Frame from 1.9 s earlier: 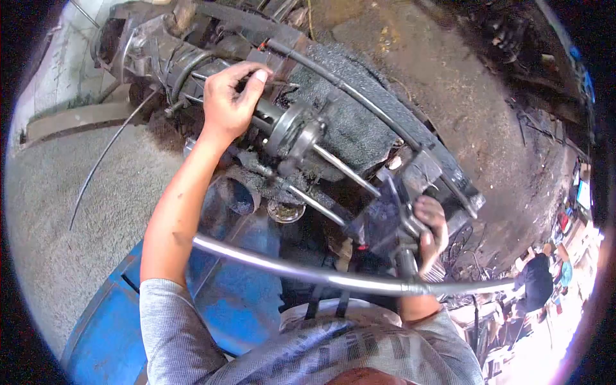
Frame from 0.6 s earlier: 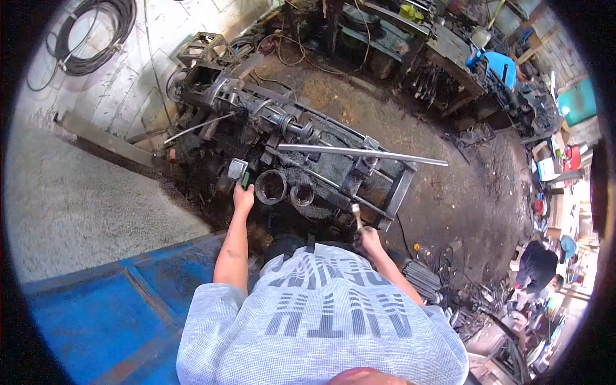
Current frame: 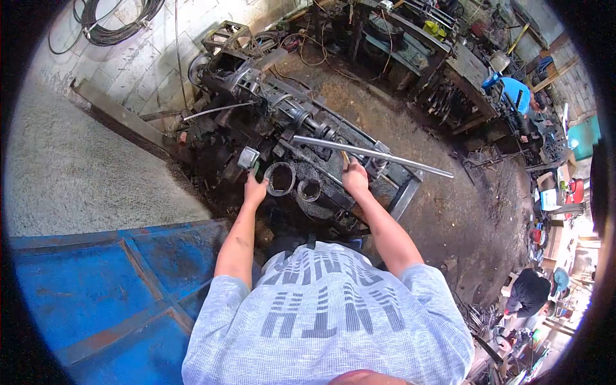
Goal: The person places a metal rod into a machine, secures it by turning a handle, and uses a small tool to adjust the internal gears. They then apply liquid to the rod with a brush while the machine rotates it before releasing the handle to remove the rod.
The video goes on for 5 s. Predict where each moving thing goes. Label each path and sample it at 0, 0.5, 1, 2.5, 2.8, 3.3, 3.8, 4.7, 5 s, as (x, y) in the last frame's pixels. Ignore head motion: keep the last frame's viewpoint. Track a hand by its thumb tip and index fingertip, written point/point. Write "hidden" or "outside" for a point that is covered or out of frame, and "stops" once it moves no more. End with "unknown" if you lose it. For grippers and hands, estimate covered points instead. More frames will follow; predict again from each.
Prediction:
small wooden-handled brush: (346, 162) (343, 161) (344, 162) (365, 216) (368, 216) (370, 204) stops
left hand: (266, 179)/(253, 168) (273, 176)/(261, 166) (275, 179)/(266, 170) (274, 178)/(271, 173) (273, 177)/(270, 173) (270, 181)/(261, 173) (270, 180)/(262, 174) (272, 175)/(274, 175) (269, 176)/(272, 177)
right hand: (346, 166)/(349, 164) (343, 167)/(347, 165) (344, 170)/(347, 168) (360, 221)/(358, 223) (361, 222)/(359, 225) (367, 225)/(371, 222) (373, 140)/(377, 131) (373, 141)/(376, 145) (372, 140)/(377, 145)

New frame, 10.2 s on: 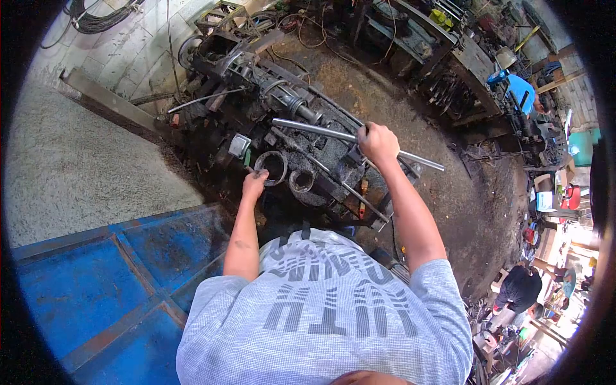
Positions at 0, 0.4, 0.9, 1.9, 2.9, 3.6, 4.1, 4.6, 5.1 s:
thin metal rod tool: (205, 97) (205, 97) (205, 97) (205, 97) (205, 97) (192, 104) (201, 63) stops
long shiny steel handle bar: (361, 141) (360, 140) (360, 140) (355, 137) (344, 132) stops
left hand: (266, 171)/(265, 172) (266, 173)/(266, 173) (264, 173)/(265, 171) (260, 174)/(241, 166) (210, 134)/(212, 130) (182, 131)/(179, 120) (172, 50)/(174, 47) (196, 31)/(198, 27) (199, 36)/(202, 32)
right hand: (364, 129)/(369, 135) (362, 127)/(368, 133) (361, 127)/(368, 133) (360, 126)/(366, 129) (243, 128)/(248, 119) (193, 106)/(186, 110) (198, 67)/(196, 70) (201, 63)/(199, 65) (199, 63)/(198, 63)

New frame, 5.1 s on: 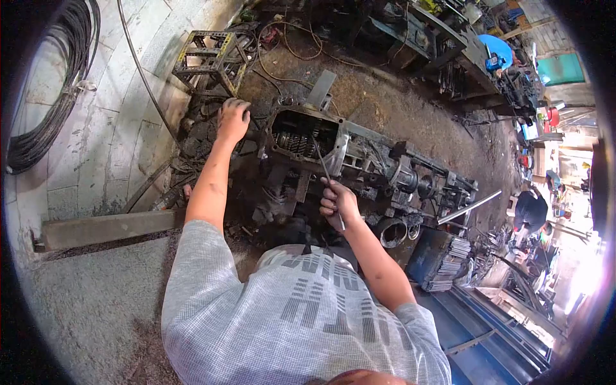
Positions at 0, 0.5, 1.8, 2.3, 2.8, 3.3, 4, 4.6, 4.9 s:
thin metal rod tool: (329, 183) (337, 190) (316, 188) (374, 174) (344, 151) (339, 143) (371, 162) (391, 225) (393, 232)
dark spoked pulley wheel: (229, 123) (233, 129) (232, 124) (235, 116) (235, 120) (240, 121) (236, 125) (237, 133) (237, 133)
left hand: (248, 111)/(247, 103) (251, 116)/(245, 109) (250, 112)/(248, 101) (248, 108)/(244, 95) (246, 112)/(243, 99) (252, 118)/(246, 102) (243, 119)/(240, 105) (301, 138)/(301, 126) (348, 187)/(353, 176)
right hand: (332, 182)/(324, 181) (332, 194)/(327, 194) (319, 176)/(318, 180) (379, 180)/(380, 176) (352, 162)/(352, 162) (355, 142)/(354, 144) (382, 178)/(380, 173) (391, 234)/(391, 234) (393, 230)/(393, 230)

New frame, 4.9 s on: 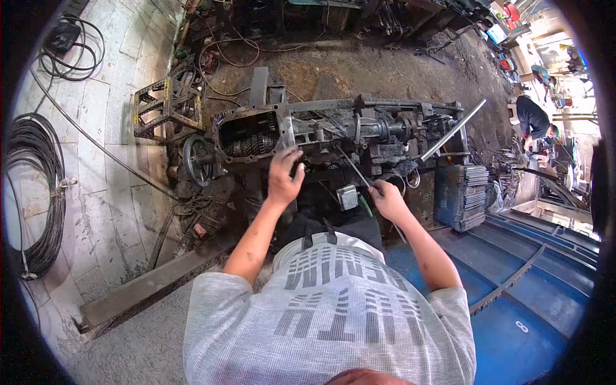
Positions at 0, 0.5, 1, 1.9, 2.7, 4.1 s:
thin metal rod tool: (372, 190) (356, 197) stops
green-handled control lever: (366, 205) (366, 205) (366, 205) (376, 201) (379, 201) (381, 203)
left hand: (301, 165)/(299, 153) (353, 180)/(351, 164) (361, 205)/(353, 198) (374, 197)/(375, 198) (386, 201)/(383, 200) (392, 203)/(392, 203)
right hand: (371, 188)/(374, 187) (355, 182)/(352, 186) (450, 122)/(449, 118) (450, 121)/(449, 121) (451, 121)/(449, 121) (455, 123)/(455, 123)

